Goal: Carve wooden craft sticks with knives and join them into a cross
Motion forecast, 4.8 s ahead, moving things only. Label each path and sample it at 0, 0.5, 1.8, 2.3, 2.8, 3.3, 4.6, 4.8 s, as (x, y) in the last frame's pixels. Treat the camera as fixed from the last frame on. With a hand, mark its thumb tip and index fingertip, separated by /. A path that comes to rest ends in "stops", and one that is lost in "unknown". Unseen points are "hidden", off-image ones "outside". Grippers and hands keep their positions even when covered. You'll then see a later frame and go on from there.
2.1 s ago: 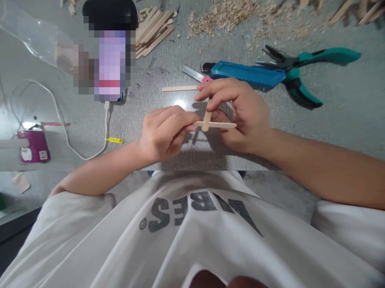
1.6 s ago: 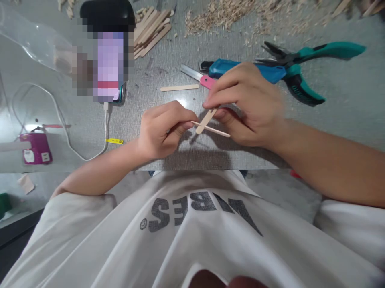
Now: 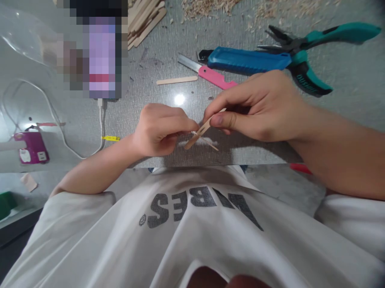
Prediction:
slotted wooden craft stick: (197, 136) (195, 133) (199, 125) (195, 120) (177, 102) (179, 88) (169, 76) (175, 85)
notched wooden craft stick: (205, 127) (201, 130) (198, 126) (195, 120) (211, 88) (204, 81) (197, 113) (197, 113)
teal-handled pliers: (298, 47) (298, 47) (298, 47) (298, 47) (298, 47) (298, 47) outside (257, 44)
left hand: (185, 129)/(191, 134) (183, 125)/(189, 132) (201, 120)/(192, 135) (207, 122)/(185, 129) (188, 108)/(167, 120) (184, 87)/(173, 105) (170, 75)/(169, 93) (174, 84)/(172, 102)
right hand: (203, 124)/(205, 130) (195, 133)/(202, 139) (205, 120)/(199, 124) (214, 108)/(200, 114) (227, 76)/(217, 93) (210, 85)/(205, 92) (322, 12)/(296, 12) (239, 72)/(227, 45)

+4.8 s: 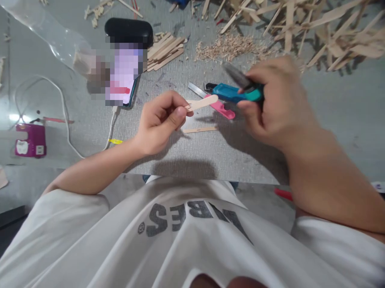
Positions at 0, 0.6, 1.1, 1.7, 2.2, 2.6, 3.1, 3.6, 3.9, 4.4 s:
slotted wooden craft stick: (191, 106) (192, 114) (196, 117) (197, 115) (189, 100) (192, 100) (191, 99) (186, 95) (188, 97) (186, 100)
teal-handled pliers: (253, 88) (233, 111) (231, 115) (236, 106) (229, 111) (230, 110) (225, 109) (228, 107) (226, 105) (221, 107)
left hand: (193, 107)/(184, 118) (202, 119)/(188, 129) (208, 112)/(189, 132) (201, 116)/(188, 129) (188, 110)/(188, 112) (186, 111)/(188, 112) (192, 109)/(188, 111) (193, 98)/(185, 108) (196, 103)/(187, 110) (188, 113)/(184, 115)
right hand: (239, 105)/(231, 84) (218, 122)/(214, 100) (220, 125)/(217, 98) (224, 118)/(223, 94) (217, 126)/(222, 98) (215, 124)/(222, 96) (213, 124)/(222, 100) (215, 122)/(220, 97) (212, 118)/(221, 93) (212, 118)/(215, 94)

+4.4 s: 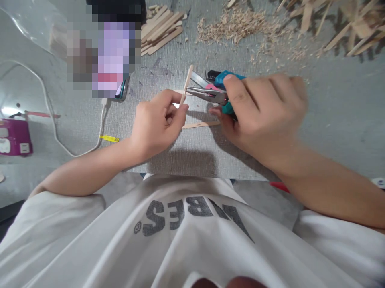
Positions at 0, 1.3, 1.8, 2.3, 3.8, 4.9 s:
slotted wooden craft stick: (185, 90) (186, 91) (185, 90) (175, 84) (186, 90) (196, 105)
notched wooden craft stick: (201, 125) (201, 125) (201, 125) (201, 125) (205, 108) (216, 111)
teal-handled pliers: (226, 99) (224, 104) (225, 103) (287, 61) (299, 82) (299, 82)
left hand: (187, 107)/(182, 109) (191, 98)/(181, 107) (193, 95)/(178, 107) (173, 71)/(168, 99) (196, 93)/(176, 102) (208, 117)/(185, 125)
right hand: (214, 112)/(218, 83) (208, 115)/(214, 90) (212, 112)/(214, 92) (249, 71)/(277, 54) (204, 110)/(198, 111) (210, 110)/(202, 111)

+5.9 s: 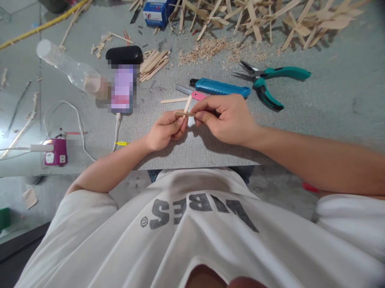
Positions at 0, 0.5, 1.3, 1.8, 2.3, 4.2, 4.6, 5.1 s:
slotted wooden craft stick: (185, 112) (187, 110) (188, 115) (188, 115) (189, 125) hidden (189, 125) (188, 125)
notched wooden craft stick: (191, 114) (190, 112) (188, 119) (187, 118) (190, 122) hidden (191, 123) (189, 123)
left hand: (192, 117)/(180, 132) (192, 107)/(178, 128) (194, 114)/(180, 133) (194, 118)/(182, 134) (168, 101)/(164, 97) (196, 143)/(210, 137) (174, 110)/(176, 104) (167, 107)/(166, 106)
right hand: (193, 116)/(189, 122) (187, 115)/(193, 123) (184, 121)/(190, 129) (184, 123)/(189, 128) (190, 123)/(194, 126) unknown

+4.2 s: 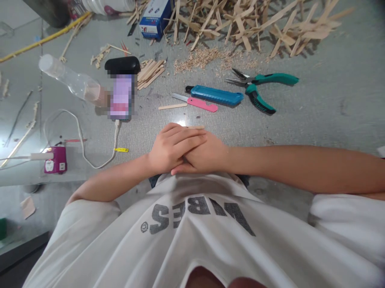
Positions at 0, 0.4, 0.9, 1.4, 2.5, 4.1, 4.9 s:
slotted wooden craft stick: hidden (185, 130) (185, 129) hidden hidden hidden (144, 111)
notched wooden craft stick: hidden (188, 130) (184, 130) hidden hidden hidden (164, 129)
plain wooden craft stick: (173, 106) (177, 106) (175, 111) (180, 106) (171, 138) (215, 111) hidden
blue utility knife: (215, 94) (215, 94) (215, 94) (215, 94) (215, 94) (215, 94) (236, 61)
left hand: (192, 148)/(206, 142) (171, 116)/(173, 110) (164, 113)/(163, 112) (172, 109)/(170, 113) (185, 141)/(183, 99) (158, 110)/(162, 109) (179, 101)/(186, 101)

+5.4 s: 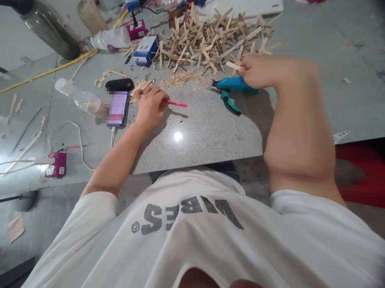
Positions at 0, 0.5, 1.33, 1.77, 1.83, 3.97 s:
plain wooden craft stick: hidden hidden (207, 125) (192, 93) (192, 91) hidden
blue utility knife: (214, 86) (229, 97) stops
pink craft knife: (171, 102) (162, 93) (172, 103) (165, 103) stops
left hand: (163, 104)/(167, 103) (158, 91)/(153, 94) (161, 100)/(167, 102) (154, 103)/(161, 104) (155, 104)/(161, 105) (224, 138)/(224, 140)

